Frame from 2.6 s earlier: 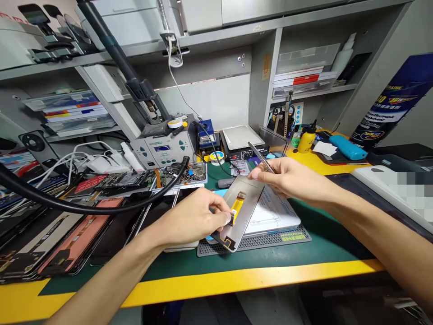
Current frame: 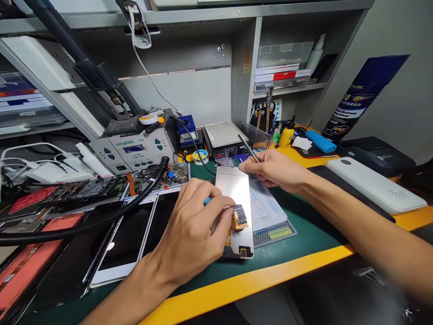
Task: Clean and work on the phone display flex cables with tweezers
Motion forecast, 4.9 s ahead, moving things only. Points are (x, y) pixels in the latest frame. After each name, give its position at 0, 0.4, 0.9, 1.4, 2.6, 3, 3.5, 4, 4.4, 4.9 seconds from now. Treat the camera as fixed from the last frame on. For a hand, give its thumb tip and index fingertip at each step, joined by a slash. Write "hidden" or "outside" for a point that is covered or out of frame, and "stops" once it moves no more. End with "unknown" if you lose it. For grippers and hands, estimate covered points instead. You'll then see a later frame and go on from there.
metal tweezers: (251, 152) (242, 158) (274, 143) (257, 154) (253, 171) (251, 172) stops
left hand: (228, 209)/(237, 209) (227, 187)/(230, 190) (236, 207)/(241, 211) (234, 204)/(237, 202) (239, 208)/(240, 201) (236, 215)/(245, 217) (235, 218)/(245, 218) (235, 221)/(245, 220) (242, 216)/(246, 215) (239, 217)/(244, 222)
right hand: (238, 167)/(252, 174) (239, 170)/(239, 169) (262, 130)/(254, 151) (246, 154)/(246, 169) (237, 188)/(238, 189) (236, 189)/(237, 191) stops

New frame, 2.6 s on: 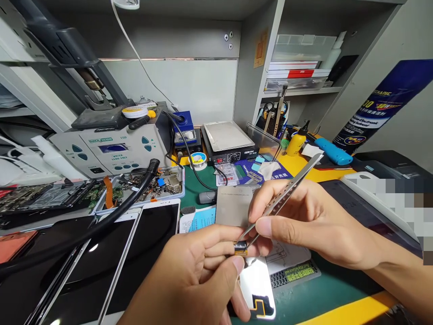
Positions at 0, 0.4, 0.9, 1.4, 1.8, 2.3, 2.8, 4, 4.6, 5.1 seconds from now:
metal tweezers: (281, 200) (279, 201) (278, 203) (277, 201) (277, 201) (275, 202) (275, 203) (275, 203) (275, 203) (273, 207)
left hand: (255, 252)/(250, 229) (247, 254)/(255, 251) (245, 258)/(256, 253) (244, 261)/(257, 257) (256, 259)/(258, 250) (253, 262)/(255, 261) (252, 263)/(253, 279) (252, 262)/(259, 263) (249, 260)/(250, 298) (254, 269)/(257, 279)
right hand: (259, 226)/(256, 224) (257, 229)/(255, 228) (257, 229)/(254, 230) (255, 225)/(258, 228) (255, 223)/(260, 229) (254, 227)/(257, 231) (256, 233)/(254, 234) (252, 229)/(260, 237) (255, 231)/(258, 235) (255, 238)/(252, 236)

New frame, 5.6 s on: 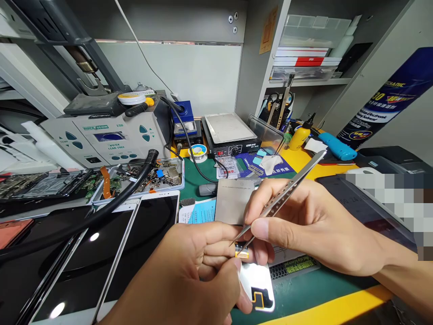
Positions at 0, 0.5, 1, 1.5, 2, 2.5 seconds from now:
left hand: (255, 259)/(249, 293) (251, 267)/(256, 274) (251, 264)/(254, 259) (250, 263)/(261, 261) (246, 266)/(256, 261) (246, 266)/(256, 268)
right hand: (255, 226)/(254, 228) (255, 226)/(256, 228) (257, 226)/(261, 231) (257, 228)/(258, 231) (255, 236)/(255, 232) (255, 235)/(252, 231)

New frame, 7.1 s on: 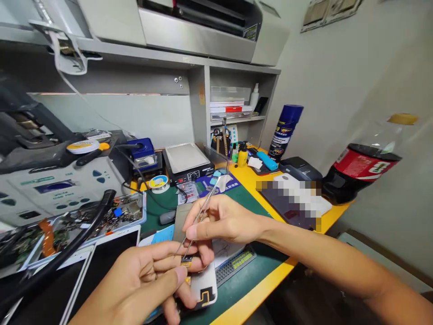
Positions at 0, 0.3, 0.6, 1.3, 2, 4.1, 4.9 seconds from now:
metal tweezers: (202, 210) (198, 214) (199, 215) (201, 212) (199, 216) stops

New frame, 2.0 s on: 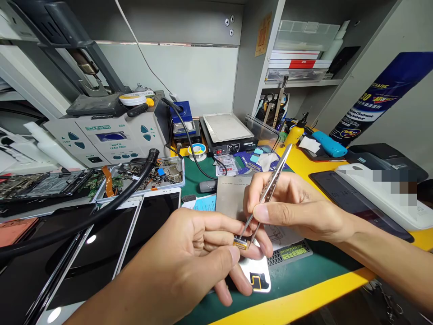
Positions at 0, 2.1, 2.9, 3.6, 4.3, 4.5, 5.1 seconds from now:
metal tweezers: (267, 190) (266, 192) (266, 194) (263, 194) (259, 193) (258, 193) (258, 196)
left hand: (242, 253)/(265, 259) (259, 250)/(270, 259) (249, 251)/(265, 262) (243, 256)/(266, 259) (245, 252)/(267, 264) (249, 256)/(268, 266) (248, 252)/(269, 264)
right hand: (254, 212)/(253, 214) (250, 215)/(249, 215) (251, 217)/(252, 220) (250, 214)/(251, 217) (247, 216)/(246, 218) (248, 216)/(244, 216) (247, 219)/(243, 215)

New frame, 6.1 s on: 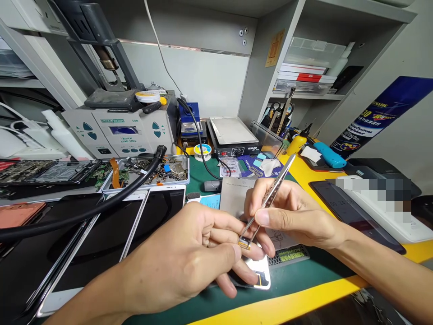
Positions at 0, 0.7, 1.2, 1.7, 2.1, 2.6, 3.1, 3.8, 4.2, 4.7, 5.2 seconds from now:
metal tweezers: (269, 197) (267, 197) (266, 195) (265, 196) (267, 196) (269, 196) (270, 195) (268, 195) (269, 196) (285, 167) (278, 175)
left hand: (247, 247)/(273, 256) (248, 246)/(275, 257) (260, 250)/(274, 252) (257, 251)/(274, 257) (255, 245)/(272, 254) (252, 246)/(270, 257) (248, 246)/(269, 253) (246, 248)/(271, 259) (248, 244)/(275, 256) (244, 248)/(262, 240) (256, 250)/(260, 232)
right hand: (257, 216)/(256, 216) (256, 213)/(256, 213) (255, 212)/(253, 213) (253, 213)/(253, 213) (253, 215)/(252, 213) (256, 216)/(255, 215) (258, 215)/(256, 213) (258, 212)/(257, 209) (258, 212)/(257, 212) (259, 175)/(265, 179) (251, 188)/(255, 194)

